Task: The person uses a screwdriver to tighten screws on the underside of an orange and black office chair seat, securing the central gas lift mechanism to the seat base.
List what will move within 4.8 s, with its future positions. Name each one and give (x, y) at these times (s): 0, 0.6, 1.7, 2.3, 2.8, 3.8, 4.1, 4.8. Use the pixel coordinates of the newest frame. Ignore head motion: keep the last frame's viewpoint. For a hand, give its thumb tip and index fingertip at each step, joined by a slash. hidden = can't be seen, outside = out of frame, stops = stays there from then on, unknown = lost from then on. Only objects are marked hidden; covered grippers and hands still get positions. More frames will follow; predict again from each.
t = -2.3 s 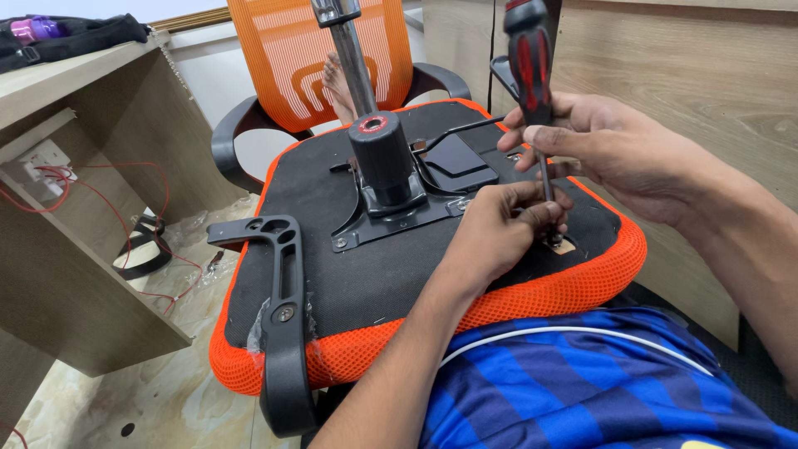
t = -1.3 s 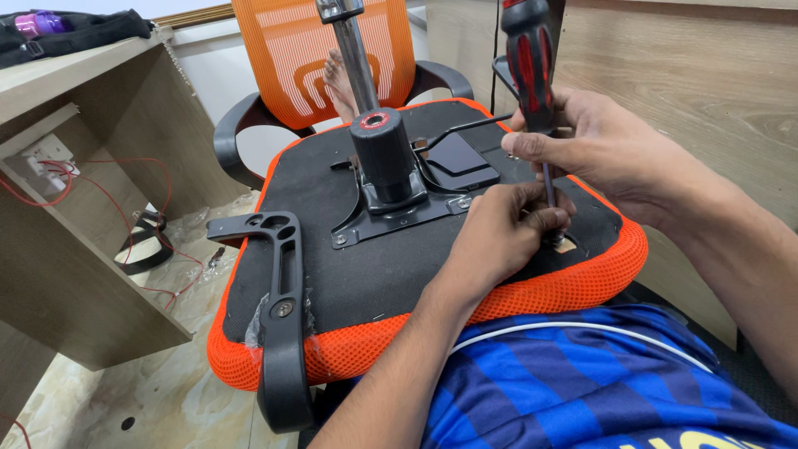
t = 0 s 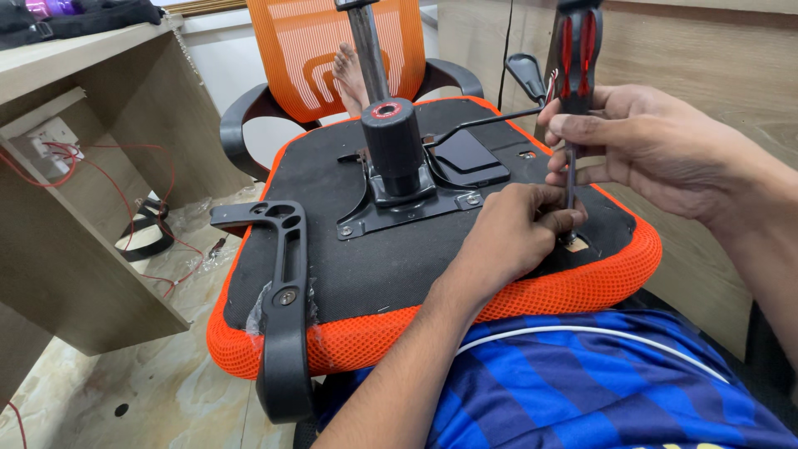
red and black screwdriver: (575, 97) (569, 101) (555, 109) (547, 118) (549, 110) (585, 112) (557, 118) (558, 111)
left hand: (577, 219)/(571, 220) (582, 214)/(586, 210) (575, 213)/(582, 207) (575, 214)/(581, 213) (574, 217)/(582, 209) (576, 218)/(590, 216) (574, 216)/(595, 212) (569, 208)/(576, 212)
right hand: (560, 122)/(544, 123) (557, 122)/(541, 112) (566, 122)/(541, 117) (537, 149)/(525, 140) (547, 144)/(532, 123) (582, 125)/(541, 117) (560, 145)/(534, 137) (538, 147)/(534, 119)

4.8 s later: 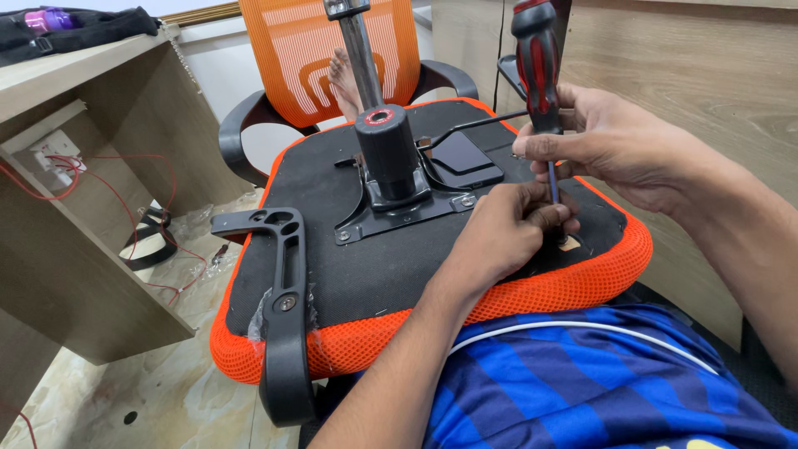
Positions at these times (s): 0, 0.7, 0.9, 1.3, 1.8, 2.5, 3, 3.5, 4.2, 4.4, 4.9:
red and black screwdriver: (544, 115) (533, 113) (543, 115) (496, 138) (505, 141) (550, 118) (550, 119) (558, 114) (545, 117) (536, 119) (545, 120)
left hand: (558, 209)/(566, 213) (563, 206)/(580, 207) (566, 216)/(571, 214) (557, 217)/(569, 211) (558, 219)/(574, 216) (561, 219)/(565, 219) (569, 216)/(568, 215) (571, 213)/(574, 223) (557, 217)/(566, 218) (562, 211)/(571, 223) (563, 212)/(572, 228)
right hand: (526, 150)/(522, 123) (520, 134)/(504, 125) (512, 144)/(516, 119) (516, 146)/(501, 134) (534, 151)/(505, 135) (546, 139)/(525, 132) (542, 149)/(538, 129) (559, 125)/(546, 117) (516, 104)/(517, 110) (528, 98)/(509, 107) (555, 70)/(525, 111)

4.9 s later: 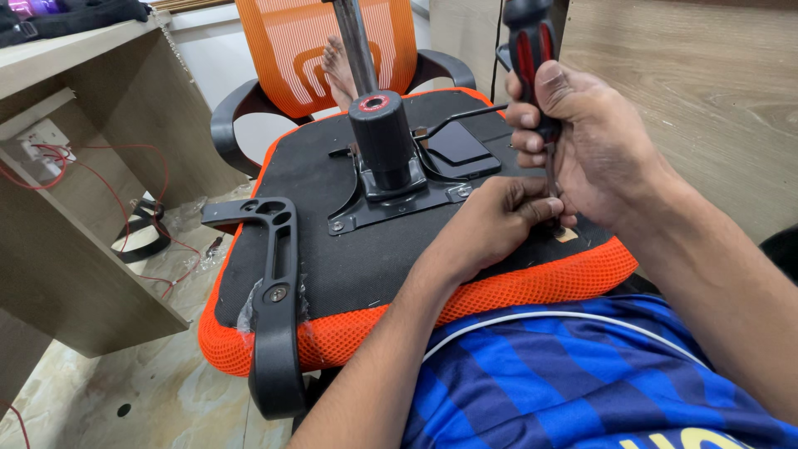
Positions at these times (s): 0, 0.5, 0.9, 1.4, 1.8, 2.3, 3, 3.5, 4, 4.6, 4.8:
red and black screwdriver: (542, 106) (529, 115) (536, 111) (544, 111) (549, 102) (579, 92) (500, 102) (476, 73) (469, 71) (461, 72) (454, 72)
left hand: (559, 201)/(568, 218) (554, 203)/(563, 222) (558, 203)/(565, 220) (562, 200)/(568, 221) (559, 205)/(565, 221) (560, 205)/(568, 216) (451, 159)/(460, 156) (441, 182)/(446, 178) (468, 176)/(465, 170) (456, 181)/(456, 169) (462, 178)/(460, 170)
right hand: (554, 54)/(522, 97) (529, 51)/(496, 100) (531, 55)/(518, 105) (545, 58)/(520, 100) (522, 61)/(529, 105) (559, 35)/(560, 85) (502, 60)/(492, 79) (467, 48)/(463, 46) (451, 55)/(454, 88) (435, 70)/(442, 72) (428, 58)/(436, 89)

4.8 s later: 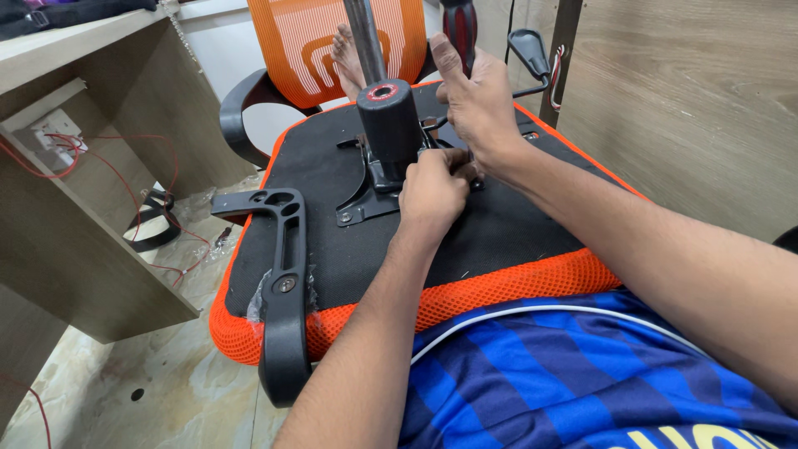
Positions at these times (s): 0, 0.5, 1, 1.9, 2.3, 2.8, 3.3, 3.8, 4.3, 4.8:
right hand: (438, 42)/(445, 76) (439, 40)/(457, 88) (458, 44)/(454, 79) (470, 46)/(447, 71) (451, 65)/(442, 75) (473, 58)/(452, 71) (473, 48)/(441, 73) stops

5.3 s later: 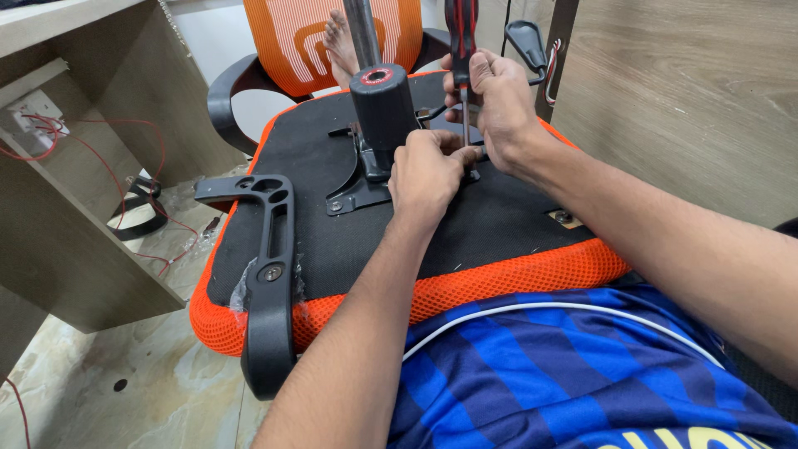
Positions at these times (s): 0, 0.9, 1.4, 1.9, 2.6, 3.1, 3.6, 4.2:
right hand: (472, 47)/(449, 63) (458, 51)/(447, 54) (453, 57)/(457, 43) (455, 58)/(452, 46) (465, 56)/(450, 57) (460, 51)/(448, 50) (461, 52)/(456, 40) (463, 44)/(447, 43)

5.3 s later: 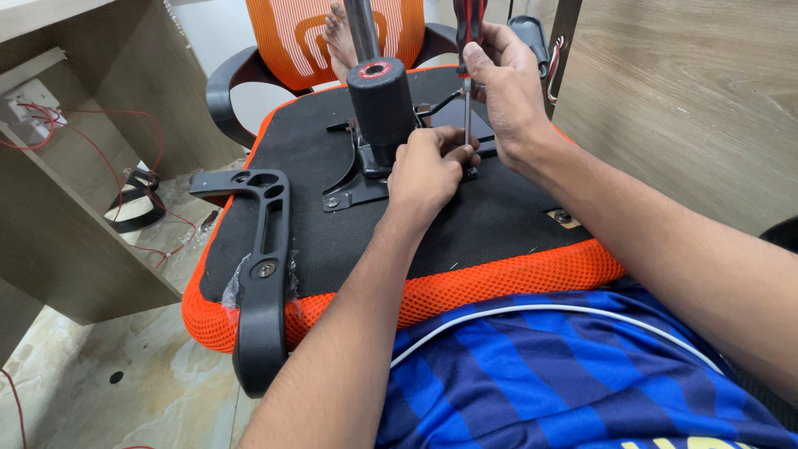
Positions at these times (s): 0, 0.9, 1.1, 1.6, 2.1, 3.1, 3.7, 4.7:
right hand: (466, 45)/(462, 26) (452, 54)/(457, 37) (450, 57)/(452, 40) (458, 55)/(461, 31) (466, 51)/(454, 40) (451, 55)/(452, 39) (468, 50)/(463, 30) (466, 48)/(465, 35)

